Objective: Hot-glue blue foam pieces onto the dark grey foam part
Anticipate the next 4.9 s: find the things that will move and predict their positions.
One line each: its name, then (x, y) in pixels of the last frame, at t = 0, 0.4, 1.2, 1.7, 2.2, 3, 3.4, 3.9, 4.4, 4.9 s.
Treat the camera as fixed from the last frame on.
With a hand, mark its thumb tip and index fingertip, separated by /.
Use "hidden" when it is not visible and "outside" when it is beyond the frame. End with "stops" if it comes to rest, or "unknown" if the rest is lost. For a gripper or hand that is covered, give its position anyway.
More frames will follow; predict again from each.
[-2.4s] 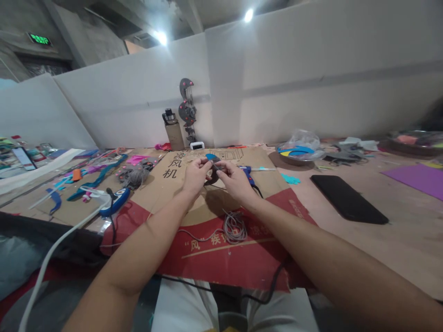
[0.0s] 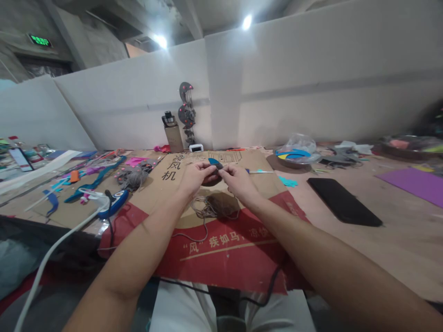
grey yarn-wrapped crescent with blue tip: (213, 173) (201, 165) (202, 169) (202, 170) (201, 169) (201, 166) (208, 168) (215, 169) stops
blue hot glue gun: (247, 172) (239, 174) (231, 155) (222, 162) (222, 162) (232, 171) (236, 174) hidden hidden hidden
left hand: (218, 167)/(215, 166) (201, 160)/(200, 160) (203, 162)/(201, 165) (205, 162)/(202, 165) (203, 163)/(202, 165) (203, 160)/(201, 162) (208, 163)/(206, 164) (217, 167)/(215, 167) stops
right hand: (219, 169)/(221, 177) (237, 176)/(244, 179) (227, 172)/(222, 166) (219, 173)/(217, 170) (219, 172)/(217, 168) unknown

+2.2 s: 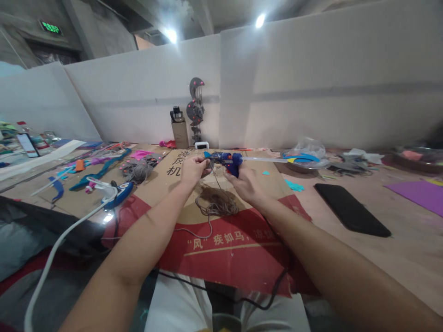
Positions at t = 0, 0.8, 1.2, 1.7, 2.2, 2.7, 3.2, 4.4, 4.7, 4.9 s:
grey yarn-wrapped crescent with blue tip: (208, 166) (208, 163) (215, 165) (223, 167) (223, 171) stops
blue hot glue gun: (230, 160) (241, 170) (244, 173) hidden hidden hidden hidden hidden hidden hidden
left hand: (210, 160)/(209, 162) (211, 157)/(208, 159) (215, 160)/(213, 161) (224, 165)/(222, 165) (222, 163)/(220, 162) (223, 162)/(220, 162) stops

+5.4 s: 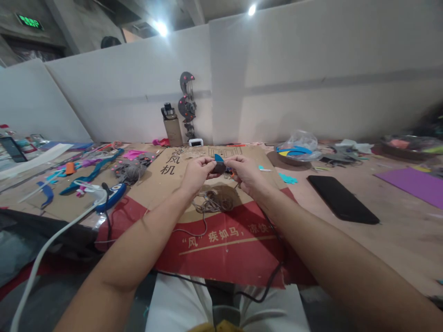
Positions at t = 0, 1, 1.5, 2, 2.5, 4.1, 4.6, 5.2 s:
grey yarn-wrapped crescent with blue tip: (219, 167) (217, 173) (222, 168) (224, 164) (217, 166) (200, 159) (205, 164) (206, 165)
blue hot glue gun: hidden hidden hidden hidden hidden (235, 173) (241, 145) (225, 158)
left hand: (218, 162)/(217, 162) (217, 164)/(214, 165) (224, 173)/(220, 167) (227, 173)/(223, 162) (223, 171)/(217, 165) (197, 153)/(198, 153) (202, 157)/(201, 157) (203, 157)/(201, 158)

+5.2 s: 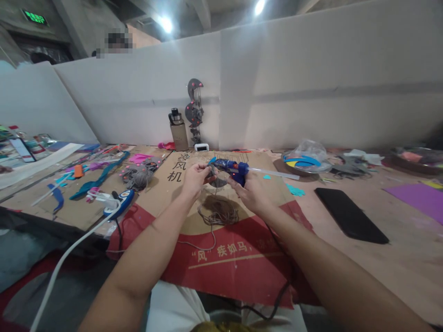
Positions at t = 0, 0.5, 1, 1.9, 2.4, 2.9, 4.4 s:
blue hot glue gun: (235, 170) (234, 171) (235, 170) (235, 171) (240, 174) (244, 176) (253, 186)

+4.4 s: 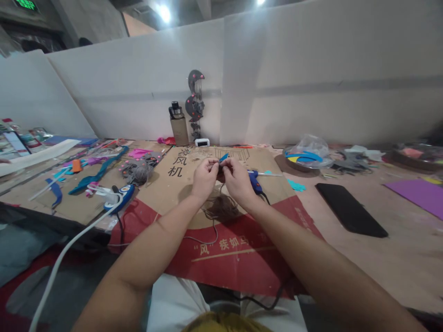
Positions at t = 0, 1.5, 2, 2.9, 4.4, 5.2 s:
right hand: (225, 167)/(221, 167) (221, 163)/(221, 166) (229, 161)/(229, 163) (232, 160)/(232, 161) (225, 162)/(229, 167) (227, 162)/(226, 165)

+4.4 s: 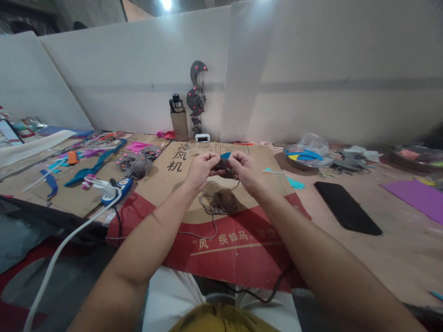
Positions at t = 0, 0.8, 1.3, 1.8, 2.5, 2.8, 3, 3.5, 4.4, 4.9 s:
right hand: (227, 156)/(230, 162) (228, 157)/(227, 161) (226, 158)/(224, 160) (226, 160)/(226, 157) (229, 163)/(226, 154) (229, 163)/(227, 157) (228, 163)/(228, 157) stops

